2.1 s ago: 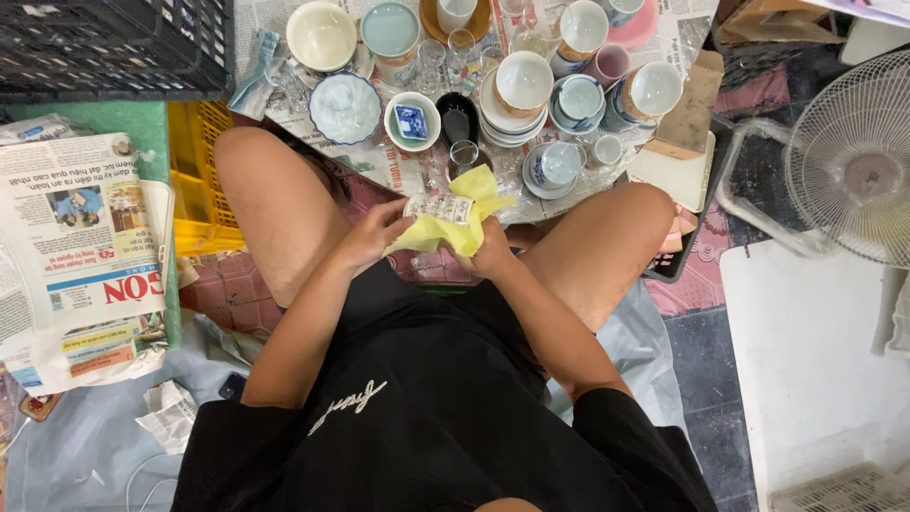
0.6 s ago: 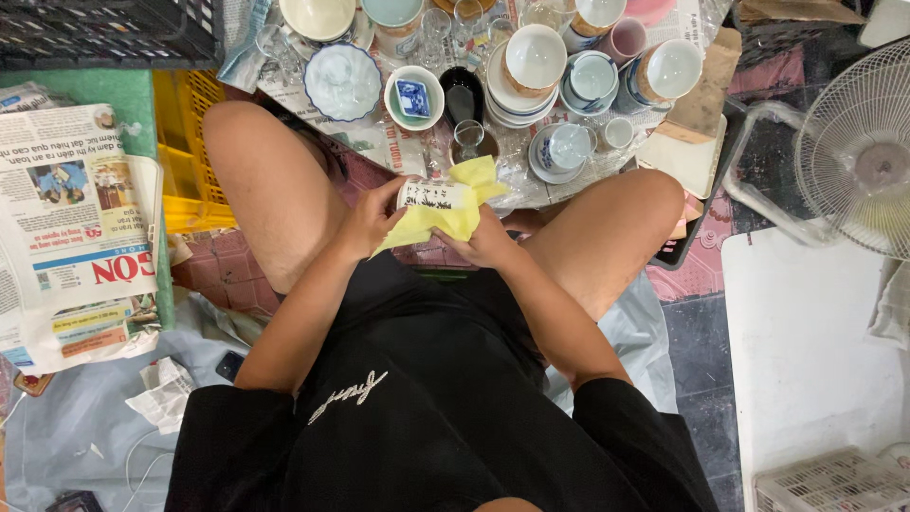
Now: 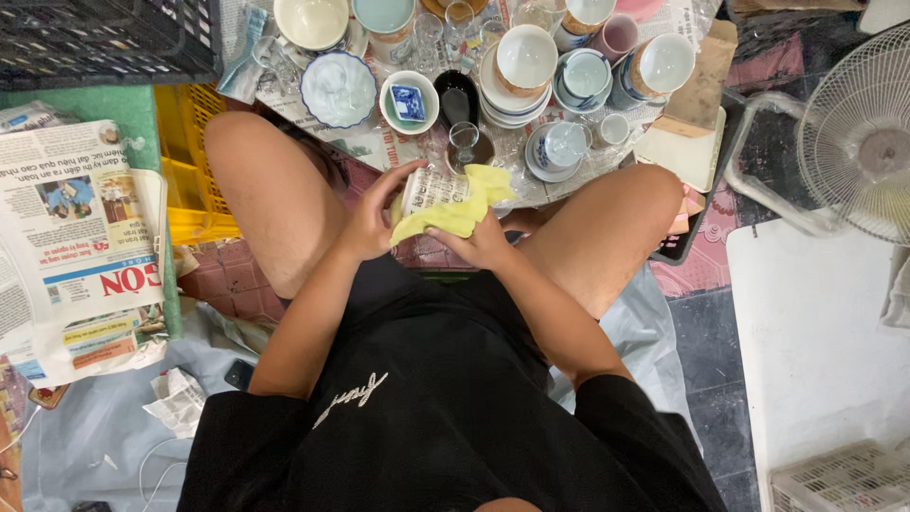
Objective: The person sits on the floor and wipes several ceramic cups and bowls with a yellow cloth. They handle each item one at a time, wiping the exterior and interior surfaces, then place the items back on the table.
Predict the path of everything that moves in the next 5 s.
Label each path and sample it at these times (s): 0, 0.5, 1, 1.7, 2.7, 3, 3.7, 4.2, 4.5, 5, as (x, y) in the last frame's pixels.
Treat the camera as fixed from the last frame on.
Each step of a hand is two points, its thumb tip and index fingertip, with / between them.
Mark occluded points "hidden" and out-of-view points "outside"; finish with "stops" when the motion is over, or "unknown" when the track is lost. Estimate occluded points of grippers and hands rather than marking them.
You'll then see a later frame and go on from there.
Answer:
yellow cloth: (458, 208) (459, 218) (469, 204) (466, 212) (471, 202) (459, 198) (477, 204) (476, 200) (467, 196) (471, 215)
left hand: (418, 223)/(420, 164) (406, 197)/(417, 189) (416, 217)/(421, 169) (393, 186)/(422, 183) (412, 236)/(423, 176) (426, 223)/(420, 164) (420, 225)/(428, 171) (422, 236)/(421, 166) (438, 224)/(427, 168) (416, 202)/(426, 184)
right hand: (429, 233)/(427, 209) (439, 234)/(436, 208) (438, 226)/(436, 203) (437, 226)/(438, 198) (444, 228)/(441, 207) (461, 203)/(456, 189) (437, 225)/(443, 194) (452, 221)/(449, 205) (470, 203)/(463, 192) (439, 229)/(442, 200)

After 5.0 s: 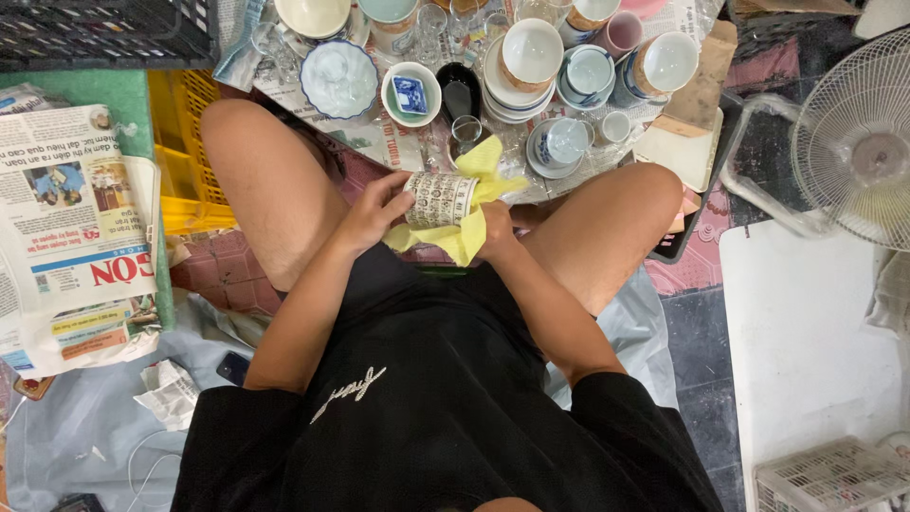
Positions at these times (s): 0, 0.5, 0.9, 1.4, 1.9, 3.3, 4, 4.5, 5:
white ceramic cup with black calligraphy: (439, 199) (441, 192) (445, 188) (446, 188) (442, 194) (448, 180) (432, 200) (437, 199) (430, 203)
yellow cloth: (469, 210) (480, 196) (473, 197) (472, 199) (478, 194) (464, 191) (450, 212) (455, 209) (447, 206)
left hand: (414, 197)/(424, 179) (422, 222)/(422, 167) (428, 222)/(417, 166) (398, 179)/(420, 173) (414, 195)/(429, 191) (435, 220)/(423, 155) (411, 196)/(421, 199) (411, 223)/(429, 168) (425, 235)/(434, 194)
right hand: (437, 224)/(440, 196) (443, 215)/(452, 187) (459, 210)/(453, 195) (456, 206)/(460, 190) (440, 215)/(448, 190) (466, 198)/(460, 191) (431, 245)/(421, 219) (433, 240)/(425, 218) (444, 218)/(435, 202)

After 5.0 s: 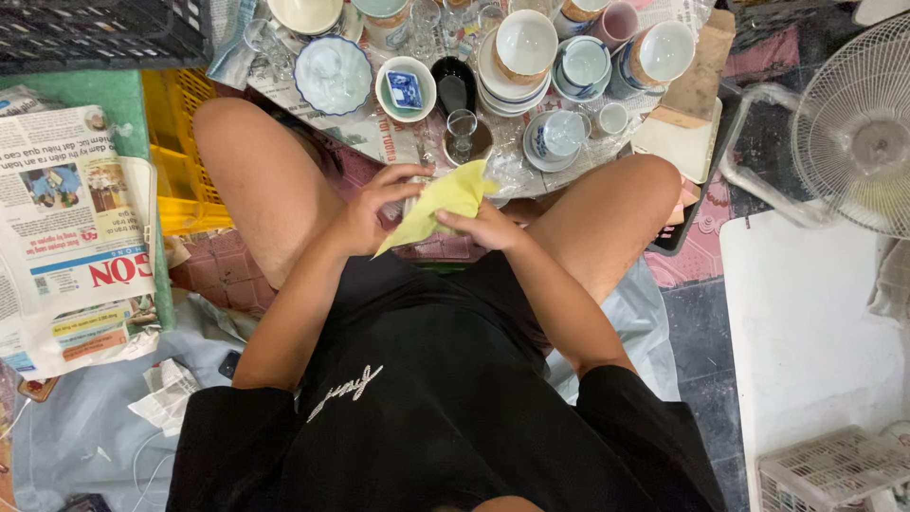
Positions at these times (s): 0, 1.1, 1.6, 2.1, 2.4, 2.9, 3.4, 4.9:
white ceramic cup with black calligraphy: (427, 199) (438, 196) (444, 191) (445, 196) (443, 221) outside outside outside
yellow cloth: (444, 202) (465, 203) (473, 193) (468, 201) (481, 220) (513, 190) (442, 171) (433, 141)
left hand: (422, 232)/(431, 190) (418, 204)/(418, 174) (427, 226)/(416, 165) (448, 237)/(442, 174) (454, 264)/(467, 194) (323, 14)/outside outside outside
right hand: (441, 215)/(432, 199) (435, 232)/(428, 211) (456, 211)/(445, 185) (478, 207)/(467, 192) (487, 223)/(483, 202) (523, 166)/(528, 152) (453, 180)/(448, 156) (452, 144)/(452, 121)

